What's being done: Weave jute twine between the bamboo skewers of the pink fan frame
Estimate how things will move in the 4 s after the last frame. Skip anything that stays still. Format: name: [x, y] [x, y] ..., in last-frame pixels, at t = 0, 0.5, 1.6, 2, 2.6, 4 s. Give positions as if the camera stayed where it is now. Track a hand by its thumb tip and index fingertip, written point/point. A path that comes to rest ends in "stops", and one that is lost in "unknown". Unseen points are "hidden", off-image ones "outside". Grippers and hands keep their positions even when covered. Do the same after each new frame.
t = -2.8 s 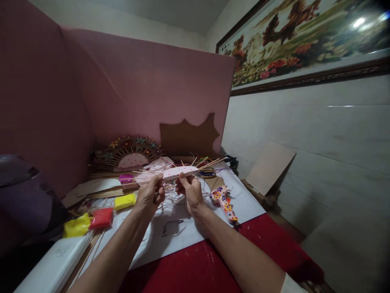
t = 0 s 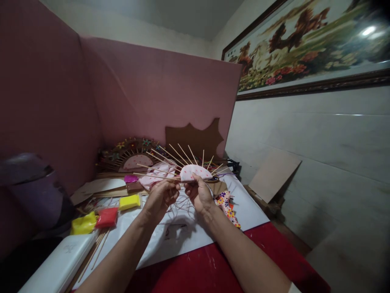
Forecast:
pink fan frame with bamboo skewers: [195, 172] [195, 170] [200, 168] [201, 167] [205, 168] [193, 176]
jute twine: [180, 205] [178, 204] [177, 201] [175, 200] [174, 193] [180, 212]
left hand: [176, 186]/[177, 183] [173, 183]/[173, 179] [151, 178]/[152, 169] [146, 171]/[142, 163] [193, 216]/[198, 216] [177, 185]/[178, 183]
right hand: [192, 174]/[191, 176] [191, 172]/[184, 176] [195, 171]/[195, 172] [196, 170]/[197, 173] [201, 168]/[197, 169] [190, 177]/[185, 178]

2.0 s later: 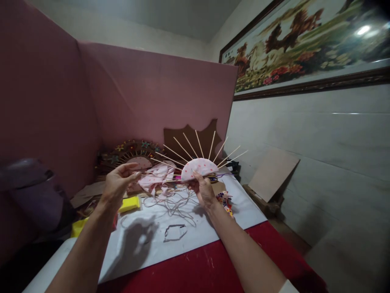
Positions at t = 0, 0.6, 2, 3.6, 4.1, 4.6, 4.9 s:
pink fan frame with bamboo skewers: [199, 168] [203, 169] [191, 177] [186, 179] [195, 176] [201, 170] [202, 170]
jute twine: [174, 201] [173, 195] [178, 213] [168, 213] [169, 206] [176, 206] [179, 209]
left hand: [145, 174]/[141, 165] [192, 217]/[196, 217] [175, 186]/[177, 184] [167, 190]/[163, 184] [155, 186]/[154, 181] [153, 192]/[152, 186] [173, 200]/[178, 195]
right hand: [194, 171]/[195, 174] [199, 169]/[195, 170] [188, 179]/[184, 180] [185, 181]/[183, 183] [194, 178]/[194, 178] [196, 173]/[196, 176] [197, 171]/[194, 171]

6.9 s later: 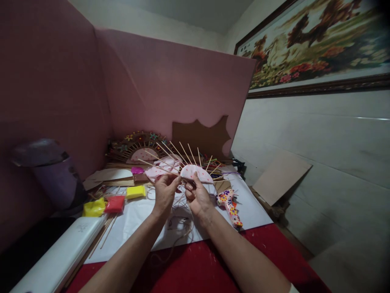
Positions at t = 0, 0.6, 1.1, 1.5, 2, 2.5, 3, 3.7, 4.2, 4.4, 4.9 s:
pink fan frame with bamboo skewers: [196, 173] [197, 175] [194, 171] [185, 172] [182, 172] [180, 172] stops
jute twine: [180, 212] [180, 213] [183, 210] [186, 212] [185, 201] [184, 198] [185, 197] [186, 196] [192, 200] stops
left hand: [182, 177]/[180, 178] [182, 177]/[180, 178] [182, 176]/[182, 180] [172, 174]/[173, 178] [170, 175]/[174, 178] [168, 175]/[172, 178] [168, 175]/[173, 178] [167, 175]/[173, 177] [167, 175]/[172, 177] stops
right hand: [193, 170]/[190, 178] [194, 170]/[190, 180] [191, 171]/[188, 181] [176, 184]/[178, 187] [183, 178]/[183, 183] [189, 176]/[188, 179] [190, 175]/[189, 178] [194, 169]/[197, 175] [197, 166]/[202, 170] [197, 166]/[204, 173] [196, 171]/[205, 176]

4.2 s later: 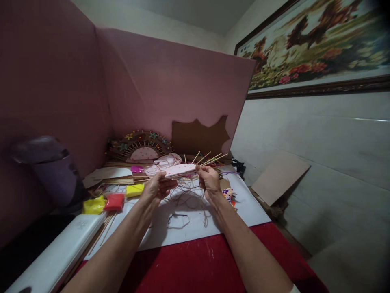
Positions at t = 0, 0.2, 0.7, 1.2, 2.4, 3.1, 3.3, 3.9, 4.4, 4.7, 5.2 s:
pink fan frame with bamboo skewers: [179, 169] [180, 169] [179, 170] [177, 170] [153, 166] [149, 160] [145, 162] [145, 160] [149, 150] [142, 139] [162, 166]
jute twine: [191, 198] [191, 198] [189, 199] [188, 197] hidden [189, 189] [181, 183] [186, 189] [186, 188] [182, 197] [180, 202]
left hand: [167, 173]/[172, 176] [168, 172]/[169, 175] [167, 171]/[170, 174] [168, 169]/[170, 173] [162, 169]/[162, 171] [161, 166]/[160, 168] [156, 164]/[156, 164] [156, 161]/[156, 162] [162, 153]/[161, 159] [155, 143]/[153, 146] [171, 169]/[172, 174]
right hand: [196, 164]/[201, 169] [197, 165]/[203, 171] [195, 170]/[204, 174] [194, 172]/[202, 177] unknown

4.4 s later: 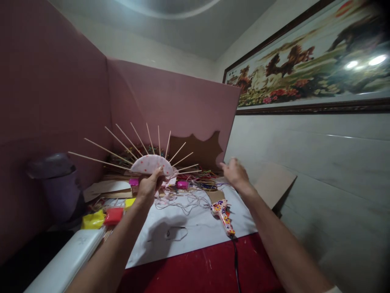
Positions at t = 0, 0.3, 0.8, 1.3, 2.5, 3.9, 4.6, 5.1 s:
pink fan frame with bamboo skewers: [152, 164] [147, 155] [163, 179] [168, 182] [176, 186] stops
jute twine: [185, 199] [182, 208] [180, 212] [179, 222] [175, 216] [164, 208] [163, 211] [163, 214]
left hand: [164, 167]/[163, 172] [158, 159]/[157, 161] [171, 182]/[172, 186] [180, 191]/[178, 198] [174, 196]/[175, 196] [160, 185]/[159, 186] [159, 184]/[159, 185] [161, 187]/[158, 192]
right hand: [220, 167]/[227, 165] [186, 186]/[196, 196] [185, 177]/[179, 185] [183, 186]/[184, 189] [189, 189]/[191, 191] stops

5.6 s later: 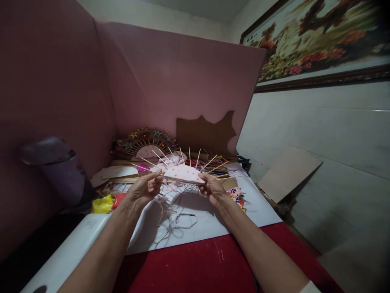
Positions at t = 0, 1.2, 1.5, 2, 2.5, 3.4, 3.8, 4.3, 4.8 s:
pink fan frame with bamboo skewers: [184, 173] [186, 170] [193, 176] stops
jute twine: [168, 205] [175, 205] [177, 205] [179, 202] stops
right hand: [199, 175]/[201, 178] [200, 168]/[195, 176] [196, 175]/[194, 183] [201, 173]/[200, 180] stops

